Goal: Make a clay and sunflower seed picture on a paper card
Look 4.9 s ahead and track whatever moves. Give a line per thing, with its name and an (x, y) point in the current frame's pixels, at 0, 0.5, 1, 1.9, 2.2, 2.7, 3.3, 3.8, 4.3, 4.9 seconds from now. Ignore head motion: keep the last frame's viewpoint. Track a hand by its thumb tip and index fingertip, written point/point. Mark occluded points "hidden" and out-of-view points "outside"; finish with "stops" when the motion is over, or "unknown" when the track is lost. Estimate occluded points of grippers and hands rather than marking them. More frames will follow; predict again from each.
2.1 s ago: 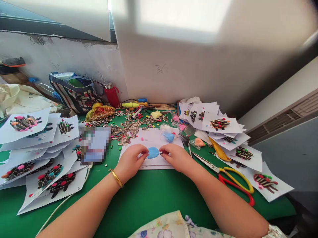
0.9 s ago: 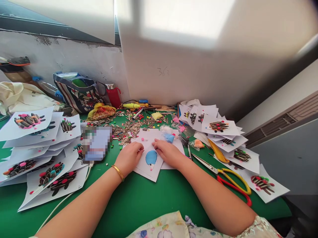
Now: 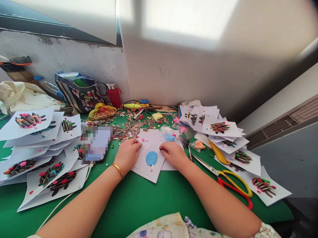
left hand: (139, 147)/(143, 146) (143, 154)/(153, 150) stops
right hand: (162, 150)/(159, 149) (165, 153)/(158, 151) (167, 154)/(158, 150) (165, 154)/(156, 150) (164, 152)/(156, 148) (164, 150)/(156, 146) (158, 146)/(157, 146) (162, 152)/(161, 153) (159, 154)/(159, 154) (168, 158)/(160, 154)

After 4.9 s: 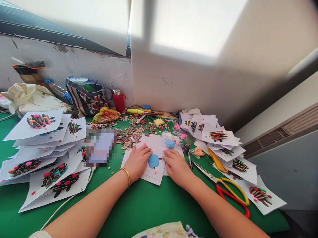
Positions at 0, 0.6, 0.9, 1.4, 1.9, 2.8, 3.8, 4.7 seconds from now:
white paper card with blue clay oval: (153, 162) (152, 156) (152, 153) (152, 154) (153, 154) (152, 157) stops
black clay in clear plastic wrap: (185, 148) (185, 148) (185, 148) (185, 148) (185, 148) (185, 148) (172, 148) (159, 160)
left hand: (146, 158)/(154, 153) (146, 158)/(154, 153) (146, 158)/(154, 153) (146, 158)/(154, 153) (146, 158)/(154, 153) (143, 155)/(149, 150) (148, 153)/(148, 153) (152, 158)/(155, 155)
right hand: (169, 163)/(162, 159) (170, 165)/(161, 158) (169, 165)/(160, 159) (168, 167)/(158, 159) (168, 165)/(159, 158) (169, 164)/(160, 154) (173, 152)/(169, 145) (160, 161)/(156, 160)

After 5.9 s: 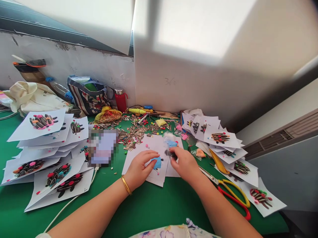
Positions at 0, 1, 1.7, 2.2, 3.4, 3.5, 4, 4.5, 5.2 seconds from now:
black clay in clear plastic wrap: (171, 154) (165, 163) (164, 164) (164, 163) (167, 163) (167, 162) (167, 163) stops
left hand: (155, 161)/(160, 157) (157, 165)/(162, 159) (158, 165)/(160, 163) (158, 164)/(158, 163) (157, 164)/(160, 162) (157, 164)/(160, 162) (159, 166)/(161, 166) (160, 167)/(164, 167) (161, 169)/(164, 166)
right hand: (174, 158)/(171, 153) (159, 170)/(158, 161) (161, 169)/(161, 171) (160, 168)/(160, 170) (161, 167)/(160, 170) (160, 167)/(160, 169) (160, 169)/(163, 173) (161, 167)/(162, 174) (161, 168)/(159, 173)

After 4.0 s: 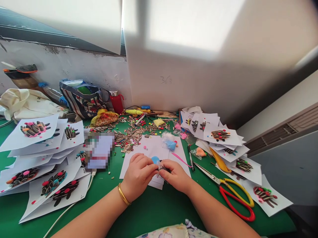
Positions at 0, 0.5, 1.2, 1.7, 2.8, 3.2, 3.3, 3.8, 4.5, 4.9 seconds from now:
black clay in clear plastic wrap: (162, 167) (162, 170) (163, 170) (161, 168) (166, 159) (185, 144) (184, 151) stops
left hand: (156, 169)/(158, 168) (157, 170)/(161, 169) (159, 172)/(161, 169) (157, 170)/(161, 168) (153, 164)/(154, 165) (153, 164)/(155, 161) (153, 165)/(154, 163) (156, 166)/(157, 165) (157, 169)/(159, 168) (158, 170)/(156, 176)
right hand: (158, 171)/(161, 175) (159, 170)/(160, 176) (158, 170)/(157, 175) (158, 169)/(159, 176) (166, 158)/(165, 161) (185, 147)/(186, 139) (183, 146)/(185, 138) (160, 169)/(155, 161) (161, 171)/(153, 163) (155, 178)/(152, 168)

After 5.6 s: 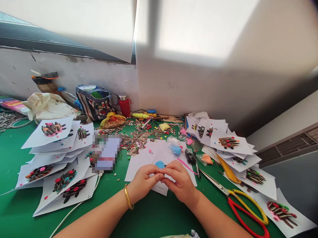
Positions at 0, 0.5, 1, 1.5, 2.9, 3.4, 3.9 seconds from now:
small black clay piece: hidden (169, 164) (173, 159) hidden hidden (177, 166) hidden
left hand: (165, 174)/(164, 177) (148, 162)/(158, 155) (148, 165)/(158, 157) stops
right hand: (163, 178)/(159, 170) (171, 164)/(168, 162) (174, 161)/(172, 159) (176, 164)/(173, 162) (176, 167)/(176, 166) (178, 167)/(175, 166) (177, 171)/(174, 169)

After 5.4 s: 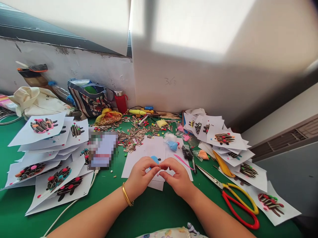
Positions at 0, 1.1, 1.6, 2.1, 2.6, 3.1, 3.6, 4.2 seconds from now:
small black clay piece: (160, 169) (170, 160) (171, 162) (172, 163) (172, 165) (162, 163) stops
left hand: (159, 167)/(159, 170) (151, 160)/(155, 157) (151, 178)/(155, 153) (153, 177)/(156, 153) unknown
right hand: (161, 172)/(159, 168) (171, 160)/(170, 161) (175, 167)/(171, 163) (176, 170)/(169, 164) (174, 165)/(172, 164) (163, 163)/(161, 163) (168, 164)/(163, 161) (168, 166)/(162, 162)

